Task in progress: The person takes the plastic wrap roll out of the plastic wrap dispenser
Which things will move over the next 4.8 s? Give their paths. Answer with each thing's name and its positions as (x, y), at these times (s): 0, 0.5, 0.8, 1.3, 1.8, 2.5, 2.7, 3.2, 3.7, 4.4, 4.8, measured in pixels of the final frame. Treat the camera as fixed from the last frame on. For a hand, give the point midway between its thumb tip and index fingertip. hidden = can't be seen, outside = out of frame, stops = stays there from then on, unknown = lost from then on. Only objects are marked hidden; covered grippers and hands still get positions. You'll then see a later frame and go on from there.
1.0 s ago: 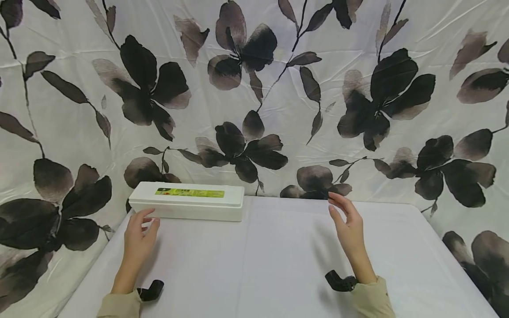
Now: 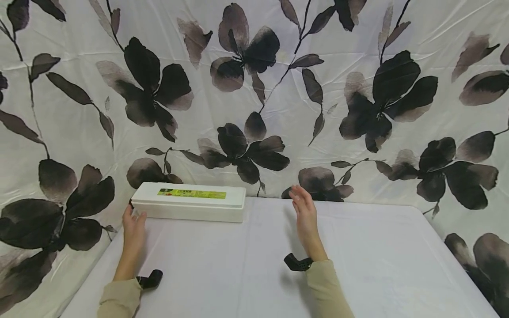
white plastic wrap dispenser box: (188, 209) (188, 209) (188, 209) (188, 209) (189, 210) (190, 212) (190, 213) (194, 216) (197, 219) (202, 221) (205, 222)
white dispenser lid with green label: (190, 194) (190, 194) (190, 194) (190, 194) (190, 195) (191, 197) (192, 197) (195, 200) (198, 203) (204, 204) (207, 205)
left hand: (129, 208) (128, 206) (128, 205) (128, 207) (128, 207) (128, 210) (128, 211) (127, 214) (128, 216) (135, 216) (138, 217)
right hand: (289, 191) (266, 196) (252, 201) (238, 210) (235, 214) (236, 218) (237, 219) (241, 223) (244, 226) (249, 228) (252, 229)

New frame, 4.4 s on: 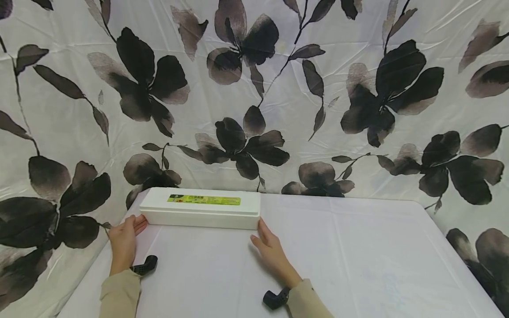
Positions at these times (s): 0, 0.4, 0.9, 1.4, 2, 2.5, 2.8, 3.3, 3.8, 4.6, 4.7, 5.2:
white plastic wrap dispenser box: (200, 217) (204, 218) (212, 220) (223, 224) (233, 227) (245, 231) (250, 233) (260, 236) (273, 241) (279, 247) (279, 247) (280, 251)
white dispenser lid with green label: (202, 201) (206, 202) (214, 204) (224, 207) (234, 210) (246, 214) (251, 215) (261, 217) (274, 222) (280, 228) (280, 229) (281, 233)
left hand: (132, 213) (136, 214) (144, 215) (153, 218) (163, 222) (175, 225) (181, 226) (188, 229) (200, 236) (203, 240) stops
right hand: (249, 225) (252, 225) (260, 228) (269, 232) (280, 236) (294, 239) (300, 241) (310, 240) (332, 242) (340, 248) stops

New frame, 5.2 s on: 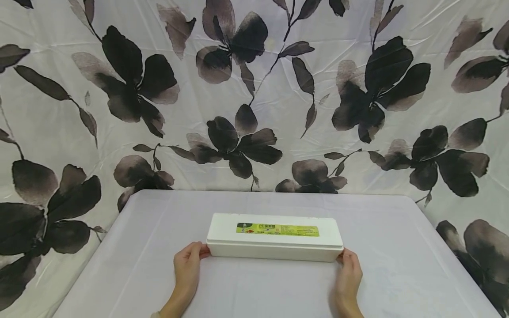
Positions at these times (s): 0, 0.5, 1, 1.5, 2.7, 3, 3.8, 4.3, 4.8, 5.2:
left hand: (199, 243) (201, 244) (199, 243) (199, 223) (218, 232) stops
right hand: (333, 247) (336, 251) (338, 248) (345, 230) (287, 198) (269, 208) (258, 234) (263, 235) stops

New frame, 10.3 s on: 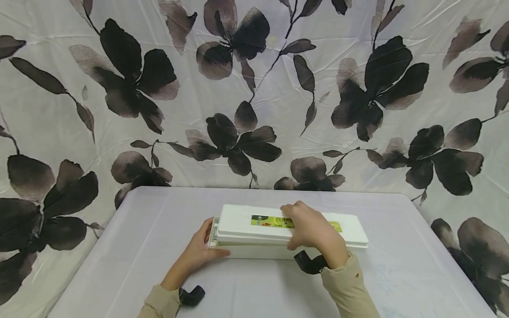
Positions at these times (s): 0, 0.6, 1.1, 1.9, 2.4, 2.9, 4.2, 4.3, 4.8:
white dispenser lid with green label: (293, 225) (305, 230) (314, 230) (332, 229) (345, 231) (357, 232) (388, 239) (392, 241) (402, 245)
right hand: (279, 229) (288, 229) (296, 227) (311, 228) (321, 229) (332, 228) (365, 231) (369, 232) (380, 235)

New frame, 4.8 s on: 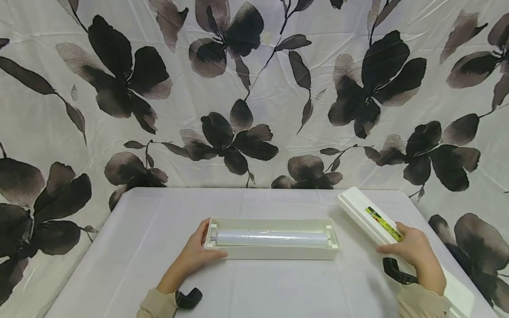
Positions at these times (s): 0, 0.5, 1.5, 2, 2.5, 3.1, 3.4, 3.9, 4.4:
white dispenser lid with green label: (400, 242) (407, 246) (422, 253) (429, 255) (425, 256) stops

